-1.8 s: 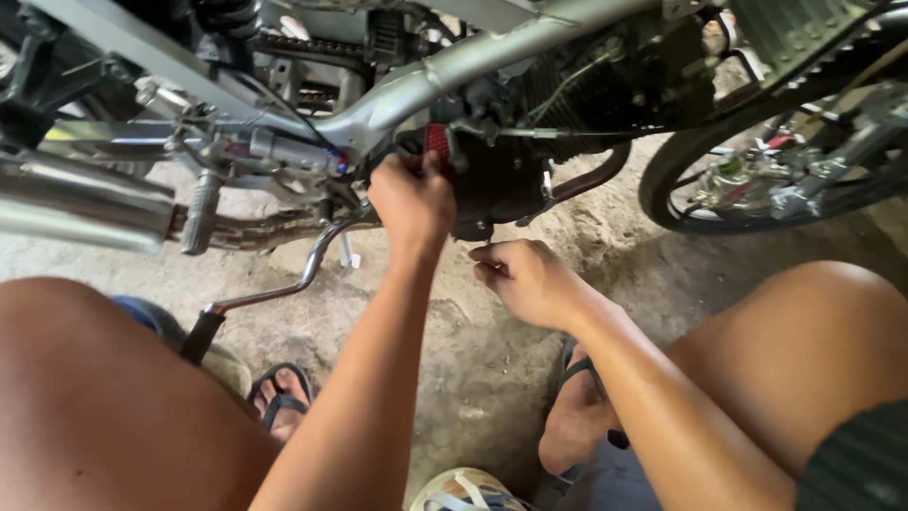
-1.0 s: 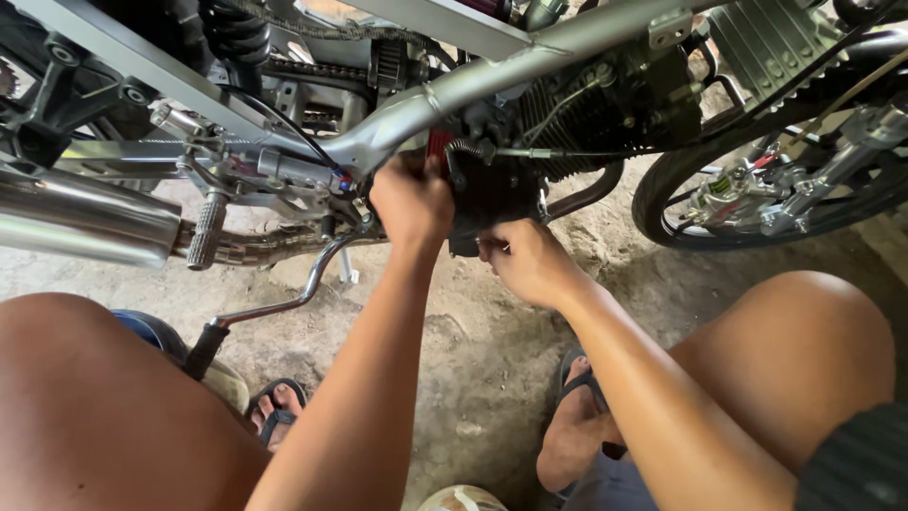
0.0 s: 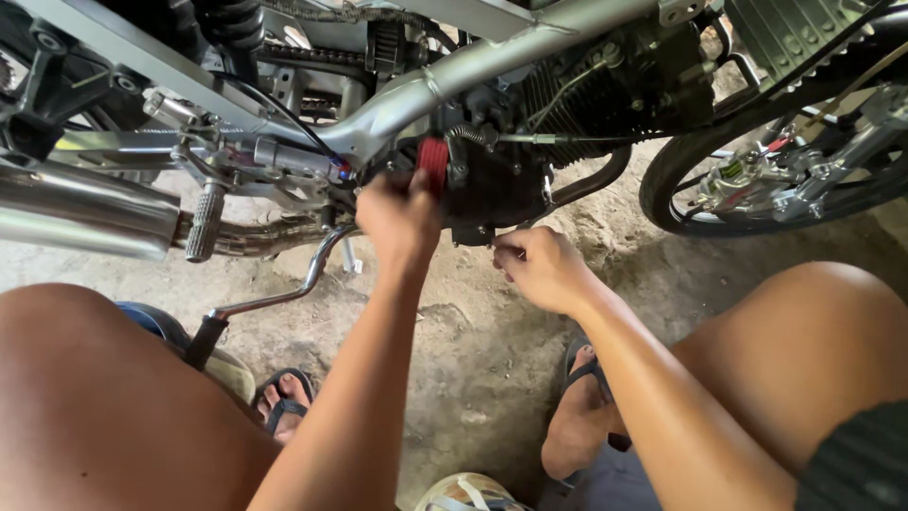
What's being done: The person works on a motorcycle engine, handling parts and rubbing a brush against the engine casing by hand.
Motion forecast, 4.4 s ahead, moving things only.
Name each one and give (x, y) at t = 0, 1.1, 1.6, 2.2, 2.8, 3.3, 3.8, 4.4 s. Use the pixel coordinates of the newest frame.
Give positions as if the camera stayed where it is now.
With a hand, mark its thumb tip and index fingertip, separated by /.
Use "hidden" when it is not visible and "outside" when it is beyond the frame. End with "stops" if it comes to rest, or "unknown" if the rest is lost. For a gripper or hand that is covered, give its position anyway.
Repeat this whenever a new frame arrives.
red scrub brush: (433, 163) (432, 158) (428, 147) (422, 141) (437, 171) (431, 178) (432, 169) (426, 135)
left hand: (423, 172)/(415, 185) (421, 162)/(414, 182) (418, 154)/(409, 175) (415, 147)/(408, 164) (420, 174)/(414, 194) (422, 180)/(417, 201) (424, 173)/(418, 195) (418, 143)/(412, 161)
right hand: (502, 257)/(496, 260) (494, 267)/(489, 267) (492, 268)/(488, 274) (488, 271)/(486, 279) (495, 273)/(487, 269) (495, 277)/(486, 271) (490, 275)/(486, 274) (485, 276)/(484, 281)

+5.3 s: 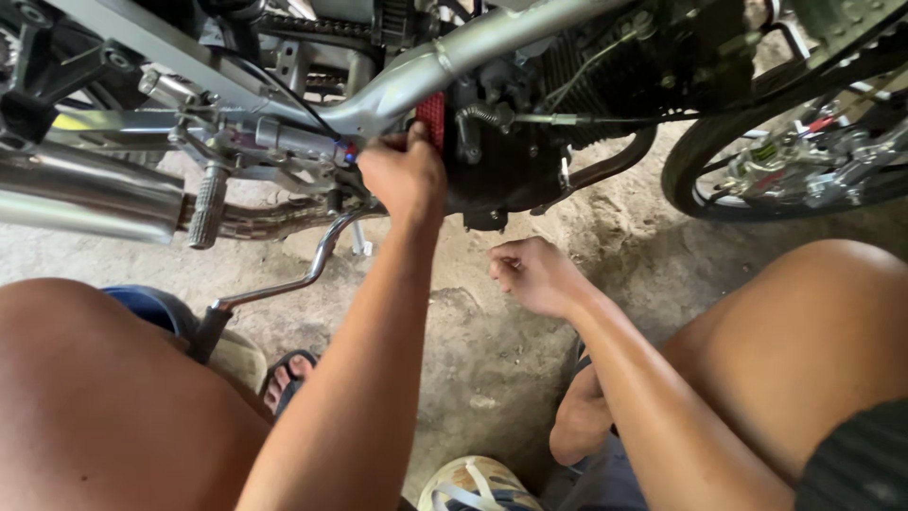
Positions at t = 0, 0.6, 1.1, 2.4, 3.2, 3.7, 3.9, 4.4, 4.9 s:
red scrub brush: (430, 118) (433, 144) (436, 152) (439, 195) (449, 172) (460, 166) (457, 196) (468, 150) (486, 180)
left hand: (422, 128)/(413, 147) (423, 149)/(416, 167) (426, 155)/(419, 176) (428, 220)/(439, 214) (408, 238)/(419, 229) (410, 240)/(422, 230) (411, 242)/(422, 231) stops
right hand: (497, 266)/(495, 269) (494, 269)/(492, 265) (501, 266)/(494, 260) (440, 209)/(466, 218) (450, 198)/(472, 213) (463, 192)/(478, 216) (463, 201)/(483, 215) (481, 177)/(503, 190) (496, 187)/(506, 194)

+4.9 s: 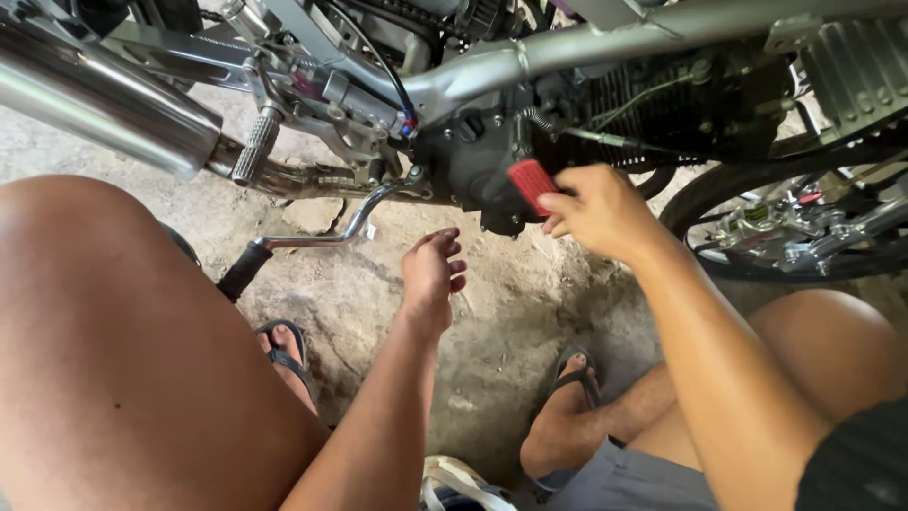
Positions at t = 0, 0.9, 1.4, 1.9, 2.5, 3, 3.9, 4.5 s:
red scrub brush: (535, 186) (571, 200) (564, 199) (527, 215) (552, 207) (560, 193) (556, 220) (640, 139)
left hand: (447, 238)/(458, 230) (451, 245)/(461, 236) (451, 247)/(461, 238) (458, 243)/(471, 249) (441, 245)/(462, 245) (440, 256)/(459, 253) (552, 208)/(552, 193) (541, 199)/(548, 191)
right hand: (545, 195)/(550, 204) (581, 199)/(585, 195) (580, 204)/(581, 203) (541, 210)/(553, 195) (565, 204)/(576, 193) (573, 189)/(588, 175) (572, 210)/(588, 202) (613, 148)/(646, 160)

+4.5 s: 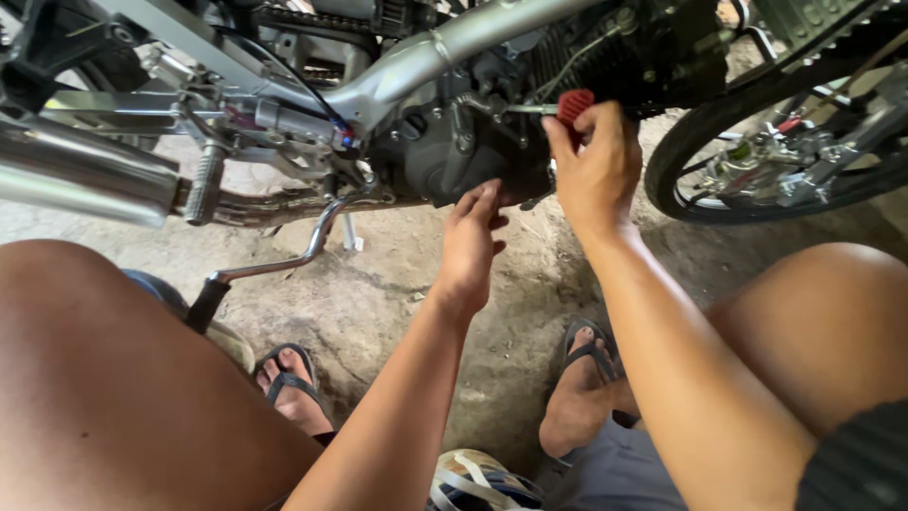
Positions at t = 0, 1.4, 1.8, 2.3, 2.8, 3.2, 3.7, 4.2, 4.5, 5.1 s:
red scrub brush: (573, 112) (585, 119) (583, 151) (475, 243) (526, 241) (514, 252) (552, 192) (518, 188) (517, 167) (521, 184)
left hand: (490, 190)/(500, 180) (461, 236)/(476, 228) (464, 237)/(477, 230) (459, 227)/(455, 214) (518, 222)/(517, 211) (509, 231)/(503, 233) (452, 236)/(460, 237) (421, 245)/(428, 238) (423, 250)/(429, 241) (433, 240)/(435, 225)
right hand: (549, 126)/(585, 132) (600, 123)/(592, 106) (599, 151)/(589, 140) (483, 248)/(472, 237) (532, 263)/(535, 226) (518, 272)/(521, 244) (545, 210)/(564, 195) (503, 200)/(516, 178) (498, 189)/(517, 152) (504, 199)/(518, 161)

